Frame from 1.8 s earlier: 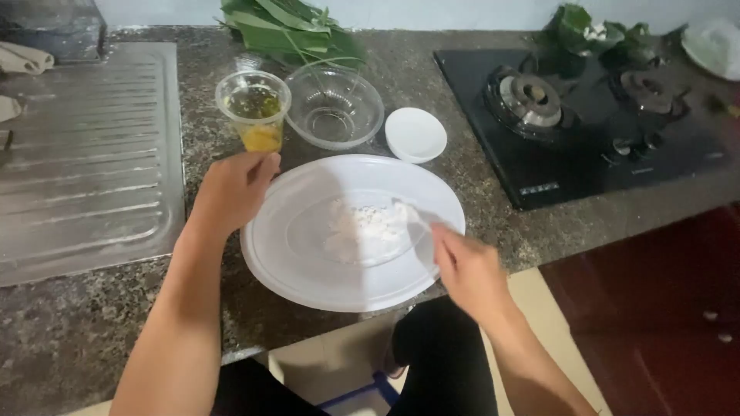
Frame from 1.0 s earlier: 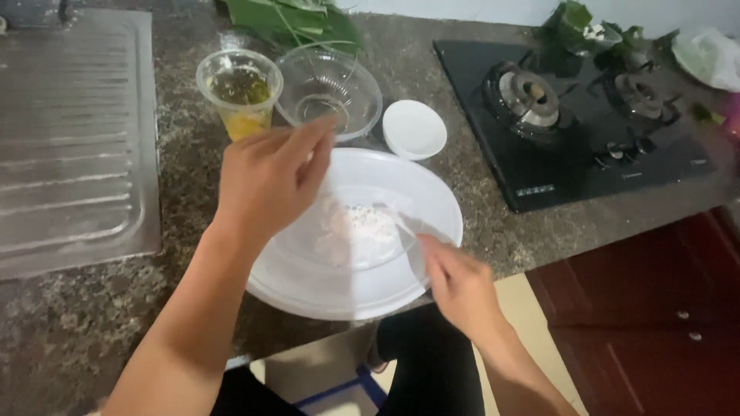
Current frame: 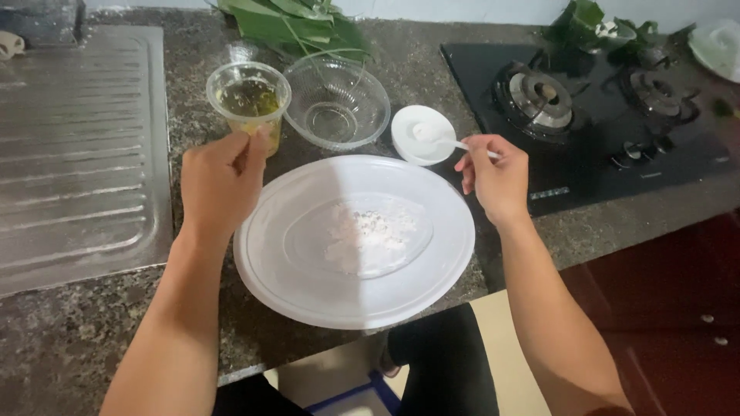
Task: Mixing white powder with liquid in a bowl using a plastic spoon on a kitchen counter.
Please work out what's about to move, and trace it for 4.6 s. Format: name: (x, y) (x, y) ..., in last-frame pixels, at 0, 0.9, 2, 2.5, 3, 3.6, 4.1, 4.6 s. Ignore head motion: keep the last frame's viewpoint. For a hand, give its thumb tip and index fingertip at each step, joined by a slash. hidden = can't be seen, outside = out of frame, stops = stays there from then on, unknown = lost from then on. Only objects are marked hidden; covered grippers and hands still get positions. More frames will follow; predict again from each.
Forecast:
white plastic spoon: (451, 142) (448, 151) (435, 204) (440, 206) (418, 230) (449, 150) stops
left hand: (256, 133)/(252, 178) (253, 140)/(253, 182) (268, 134)/(275, 166) (269, 135)/(273, 167) (276, 142)/(266, 181) (288, 153)/(270, 180) (288, 155)/(275, 179) (287, 154)/(277, 178)
right hand: (474, 144)/(459, 144) (463, 149)/(450, 149) (467, 205)/(449, 198) (476, 212)/(456, 202) (442, 235)/(430, 229) (469, 151)/(456, 152) (462, 151)/(447, 152) (465, 149)/(449, 152)

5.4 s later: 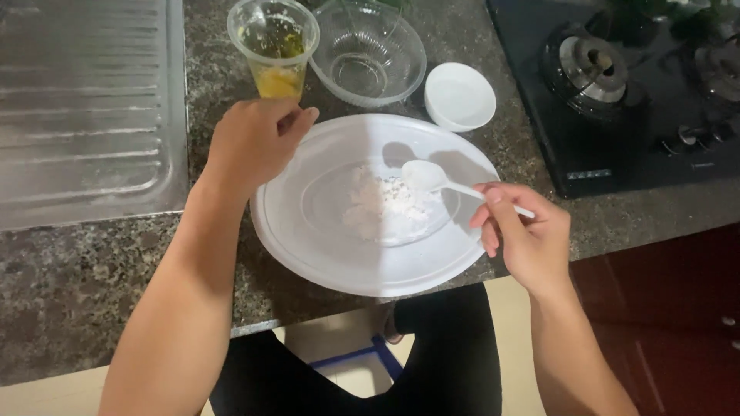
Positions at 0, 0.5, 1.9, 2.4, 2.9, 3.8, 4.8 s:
white plastic spoon: (460, 188) (472, 188) (435, 193) (442, 178) (438, 203) (422, 212) (438, 200)
left hand: (308, 115)/(298, 130) (313, 124)/(299, 142) (313, 129)/(299, 142) stops
right hand: (499, 193)/(481, 191) (506, 202)/(490, 191) (455, 207)/(448, 202) (459, 191)/(452, 180) (457, 220)/(449, 210) (447, 232)/(436, 223) (447, 202)/(442, 205)

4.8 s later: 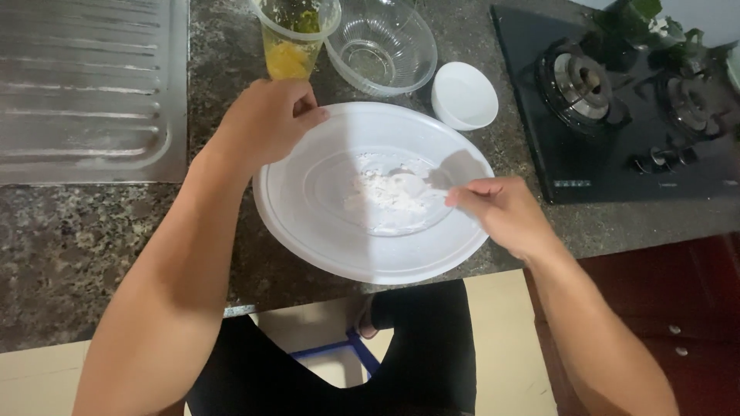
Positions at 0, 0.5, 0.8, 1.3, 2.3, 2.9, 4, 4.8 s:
white plastic spoon: (439, 193) (450, 185) (439, 187) (450, 170) (415, 200) (424, 195) (403, 210) (412, 205)
right hand: (448, 196)/(442, 198) (468, 189)/(458, 186) (455, 194)/(445, 190) (474, 176)/(463, 171) (443, 214)/(425, 204) (451, 214)/(433, 198) (455, 240)/(413, 226) (464, 228)/(422, 217)

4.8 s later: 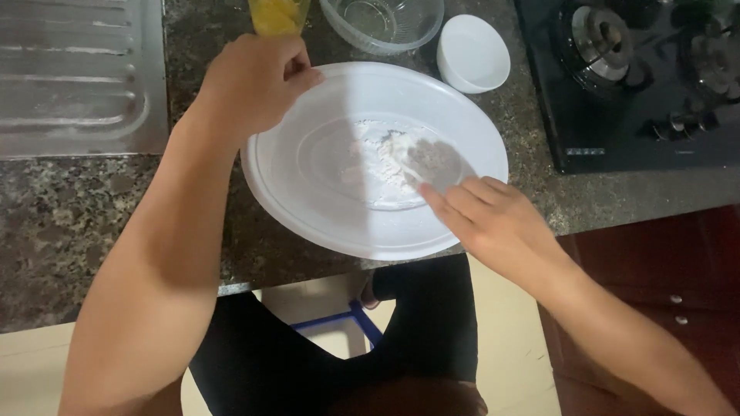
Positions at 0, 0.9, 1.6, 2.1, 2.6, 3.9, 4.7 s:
white plastic spoon: (415, 176) (455, 157) (476, 183) (472, 190) (456, 177) (407, 183) (435, 187)
right hand: (471, 200)/(426, 188) (469, 149)/(464, 152) (498, 194)/(489, 187) (486, 205)/(478, 194) (472, 189)/(460, 178) (431, 202)/(417, 188) (467, 191)/(446, 178)

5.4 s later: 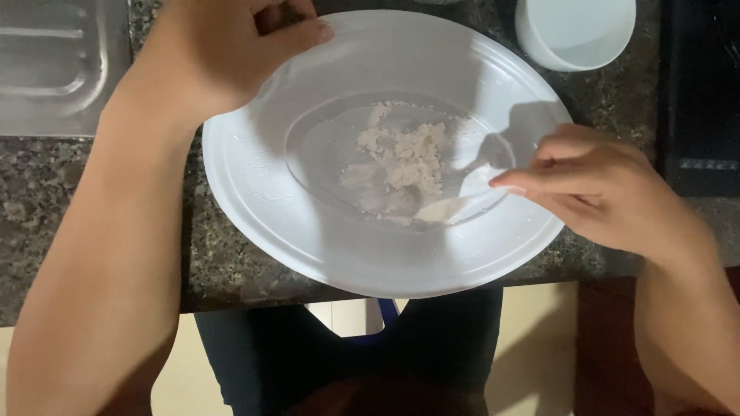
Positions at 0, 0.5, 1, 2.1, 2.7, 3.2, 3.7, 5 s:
white plastic spoon: (476, 195) (454, 151) (509, 146) (475, 155) (450, 129) (457, 121) (453, 155) (442, 129)
right hand: (520, 190)/(492, 180) (496, 155)/(479, 146) (539, 177)/(528, 145) (503, 191)/(494, 179) (480, 145)/(478, 142) (489, 139)/(481, 128) (482, 172)/(467, 151) (454, 150)/(458, 141)

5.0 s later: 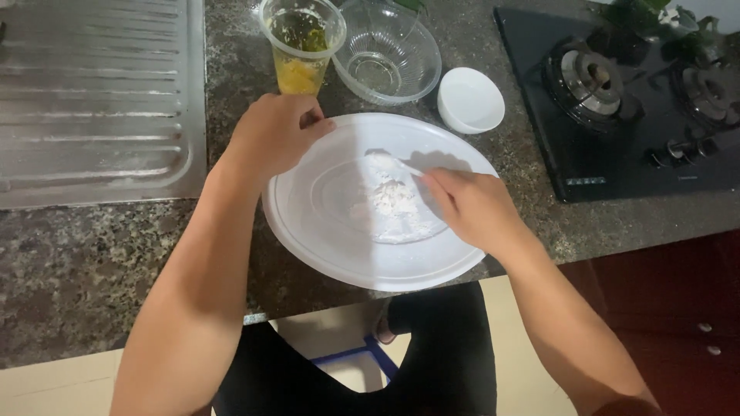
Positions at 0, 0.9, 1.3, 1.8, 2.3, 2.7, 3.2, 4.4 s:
white plastic spoon: (413, 172) (438, 193) (431, 184) (458, 199) (512, 119) (492, 113) (489, 116) (463, 192)
left hand: (327, 128)/(321, 128) (327, 127)/(321, 127) (327, 126)/(322, 129) (324, 115)/(314, 125) (327, 118)/(322, 119) (328, 118)/(325, 120) (328, 120)/(322, 122) (328, 89)/(307, 138)
right hand: (424, 182)/(424, 180) (454, 213)/(450, 205) (454, 201)/(441, 194) (478, 216)/(471, 212) (534, 122)/(521, 137) (512, 113)/(503, 127) (504, 117)/(498, 127) (480, 191)/(481, 205)

